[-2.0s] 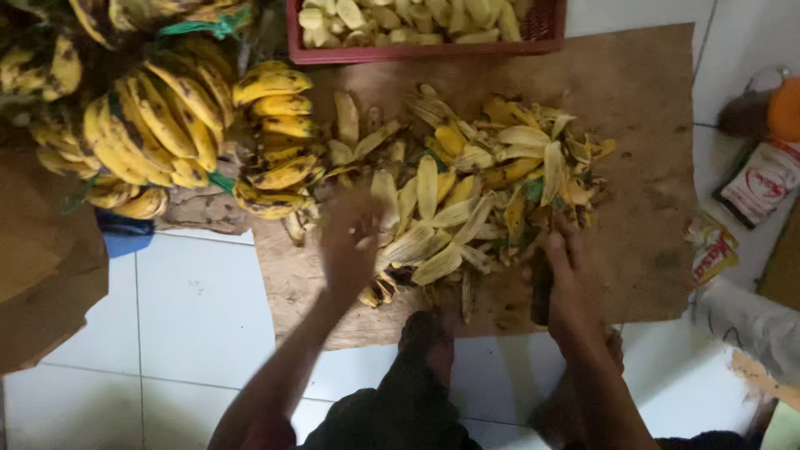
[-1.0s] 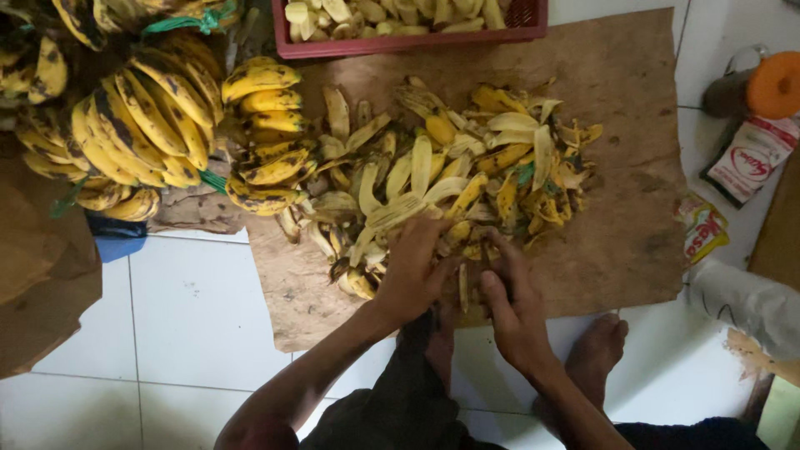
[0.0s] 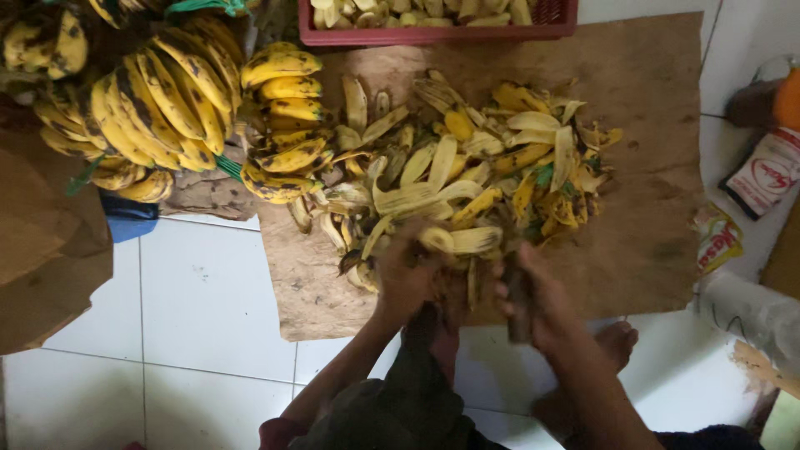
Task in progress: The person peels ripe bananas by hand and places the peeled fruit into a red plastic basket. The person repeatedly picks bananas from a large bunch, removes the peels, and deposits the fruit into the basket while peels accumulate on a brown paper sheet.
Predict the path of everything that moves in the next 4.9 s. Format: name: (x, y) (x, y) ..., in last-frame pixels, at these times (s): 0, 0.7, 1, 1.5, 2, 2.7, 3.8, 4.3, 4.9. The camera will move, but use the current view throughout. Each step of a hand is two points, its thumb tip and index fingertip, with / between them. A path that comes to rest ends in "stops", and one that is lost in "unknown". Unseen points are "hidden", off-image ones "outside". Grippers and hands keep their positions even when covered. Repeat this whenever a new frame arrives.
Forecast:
small dark-handled knife: (516, 285) (498, 298) (506, 255) (479, 284) (465, 276) (451, 259) (514, 262) (514, 264) (521, 259)
small ripe banana: (436, 239) (444, 252) (426, 255) (426, 266) (414, 177) (440, 199) hidden hidden hidden
left hand: (450, 253)/(441, 224) (444, 272)/(444, 233) (438, 269)/(423, 243) (421, 280)/(418, 252) (408, 196)/(424, 172) (432, 211)/(446, 197) (354, 108)/(353, 95) (458, 233)/(464, 174) (431, 233)/(472, 204)
right hand: (524, 246)/(505, 256) (483, 269)/(466, 236) (498, 219)/(490, 197) (477, 240)/(453, 252) (460, 234)/(463, 188) (447, 235)/(455, 192) (519, 222)/(516, 200) (522, 221)/(517, 197) (529, 218)/(521, 202)

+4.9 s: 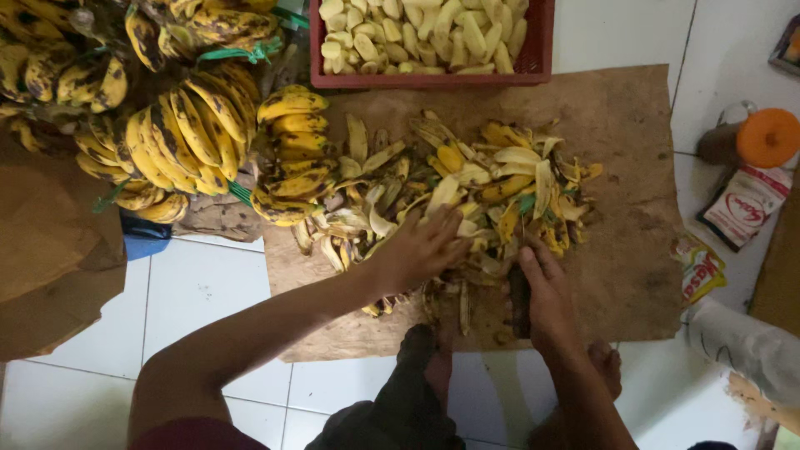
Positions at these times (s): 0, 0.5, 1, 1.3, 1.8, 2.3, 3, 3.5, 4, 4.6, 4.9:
small dark-handled knife: (520, 290) (528, 286) (495, 292) (471, 265) (454, 286) (486, 268) (475, 281) (484, 255) (457, 260) (453, 280) (454, 282)
small ripe banana: hidden hidden hidden (450, 210) (440, 244) (394, 230) (428, 247) (392, 235) (378, 240) (435, 202) (445, 210)
left hand: (435, 264)/(474, 238) (376, 214)/(364, 174) (448, 221)/(430, 193) (438, 244)/(438, 210) (436, 262)/(436, 235) (398, 245)/(389, 215) (429, 261)/(426, 229) (386, 239)/(385, 227) (396, 250)/(392, 222) (425, 222)/(439, 198) (435, 232)/(448, 202)
right hand: (525, 251)/(519, 237) (535, 249)/(521, 250) (492, 251)/(483, 235) (467, 252)/(465, 226) (454, 256)/(452, 248) (483, 237)/(473, 237) (461, 246)/(445, 227) (473, 212)/(471, 201) (461, 218)/(428, 224) (448, 256)/(459, 210) (450, 254)/(456, 214)

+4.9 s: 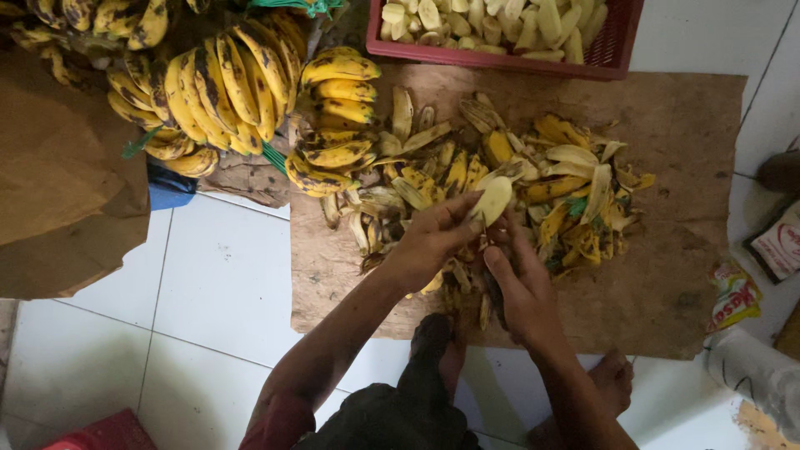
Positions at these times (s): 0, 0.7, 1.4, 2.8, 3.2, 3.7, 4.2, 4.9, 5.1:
small dark-handled knife: (491, 278) (539, 273) (539, 287) (530, 292) (492, 285) (494, 305) (503, 277) (522, 275) (526, 283)
small ripe banana: (491, 202) (506, 117) outside hidden hidden hidden hidden hidden hidden
small ripe banana: hidden hidden hidden hidden (497, 230) (484, 253) (472, 234) (460, 270) (438, 247)
left hand: (479, 224)/(494, 194) (493, 110)/(504, 77) outside (495, 242)/(510, 212) (471, 259)/(486, 227) (477, 271)/(478, 250) (462, 246)/(473, 217) (457, 279)/(461, 265) (439, 266)/(428, 245)
right hand: (493, 249)/(501, 208) (548, 234)/(547, 209) (549, 253)/(545, 234) (544, 259)/(532, 245) (493, 279)/(494, 248) (508, 270)/(494, 268) (509, 270)/(510, 230) (521, 239)/(517, 215) (523, 254)/(523, 233)

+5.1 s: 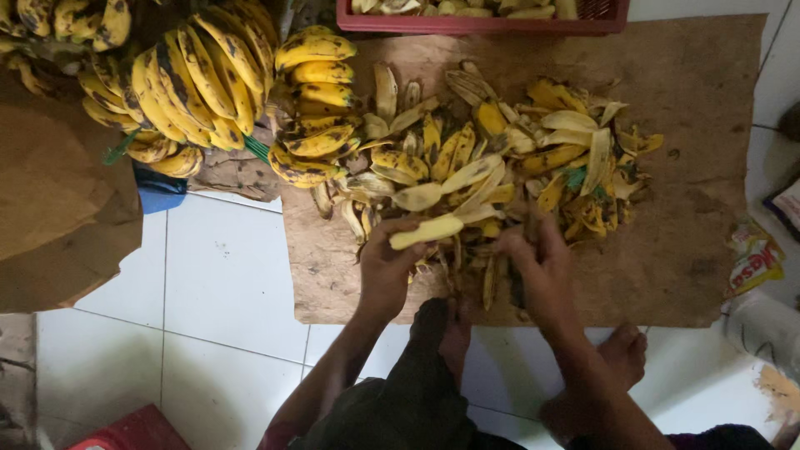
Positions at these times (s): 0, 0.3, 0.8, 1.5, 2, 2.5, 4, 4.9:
small dark-handled knife: (519, 262) (502, 274) (490, 278) (482, 266) (509, 279) (517, 268) (515, 268) (521, 254)
small ripe banana: (426, 231) (457, 253) (457, 181) (482, 201) hidden hidden hidden hidden
small ripe banana: hidden hidden hidden hidden hidden hidden (439, 206) (430, 223)
left hand: (429, 250)/(417, 230) (440, 265)/(446, 240) (451, 203)/(463, 168) (476, 214)/(485, 192) (451, 60)/(437, 37) (494, 209)/(493, 176) (433, 226)/(433, 197) (427, 238)/(422, 217)
right hand: (513, 232)/(514, 210) (513, 232)/(479, 248) (490, 246)/(495, 205) (482, 237)/(493, 198) (512, 239)/(517, 206) (526, 228)/(524, 207) (508, 233)/(503, 218) (517, 218)/(521, 196)

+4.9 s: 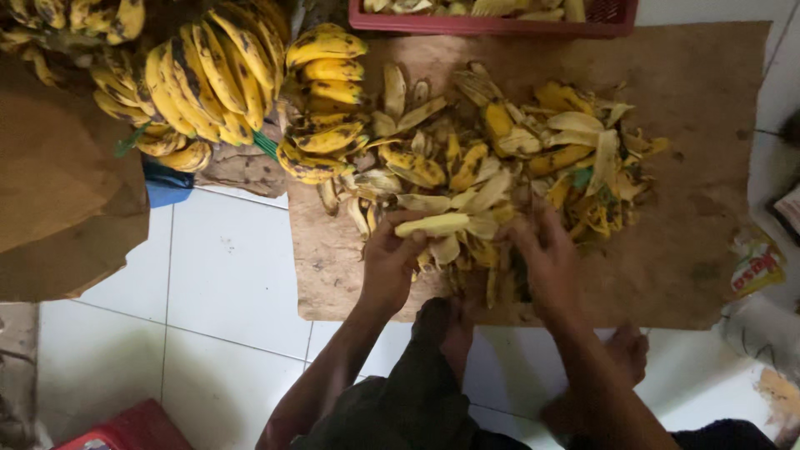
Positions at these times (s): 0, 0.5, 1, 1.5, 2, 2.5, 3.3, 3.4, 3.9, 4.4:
small dark-handled knife: (521, 256) (514, 265) (484, 275) (486, 274) (509, 276) (524, 248) (531, 251) (529, 244) (485, 231) (483, 225)
small ripe banana: (431, 225) (447, 195) (474, 189) (480, 202) hidden hidden hidden hidden hidden hidden
small bunch of spotted bananas: (322, 106) (322, 106) (322, 106) (322, 106) (322, 106) (322, 106) (322, 106) (321, 100) (337, 95) (333, 103)
left hand: (428, 240)/(424, 219) (451, 226)/(454, 190) (463, 205)/(480, 199) (476, 211)/(484, 205) (443, 95)/(422, 47) (489, 242)/(503, 200) (309, 124)/(231, 106) (311, 114)/(249, 95) (320, 112)/(270, 78) (329, 135)/(270, 117)
right hand: (518, 221)/(521, 199) (537, 227)/(489, 226) (481, 244)/(497, 190) (481, 234)/(486, 206) (514, 234)/(513, 207) (527, 207)/(517, 203) (530, 196)/(527, 202) (526, 195)/(527, 195) (465, 179)/(463, 177) (465, 194)/(465, 184)

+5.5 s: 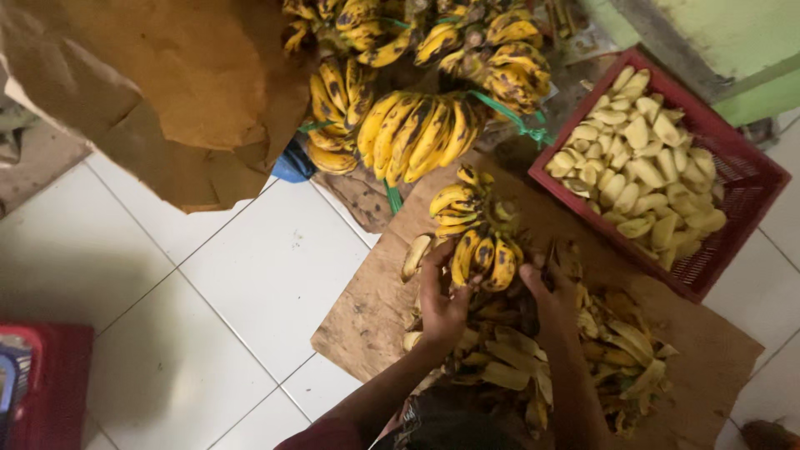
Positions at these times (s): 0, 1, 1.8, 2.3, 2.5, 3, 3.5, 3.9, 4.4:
small dark-handled knife: (548, 269) (543, 255) (600, 126) (401, 95) (448, 62) outside outside outside outside
small bunch of spotted bananas: (478, 233) (475, 230) (479, 161) (381, 27) stops
left hand: (474, 279)/(456, 245) (349, 233)/(334, 217) (319, 214)/(292, 206) (325, 207)/(298, 198) (328, 206)/(297, 197) (335, 212)/(299, 202) (341, 216)/(303, 203) (346, 226)/(309, 216) (354, 237)/(319, 226)
right hand: (521, 267)/(522, 258) (502, 263)/(530, 243) (537, 183)/(548, 144) (392, 116)/(402, 87) (419, 70)/(430, 49) outside outside outside outside

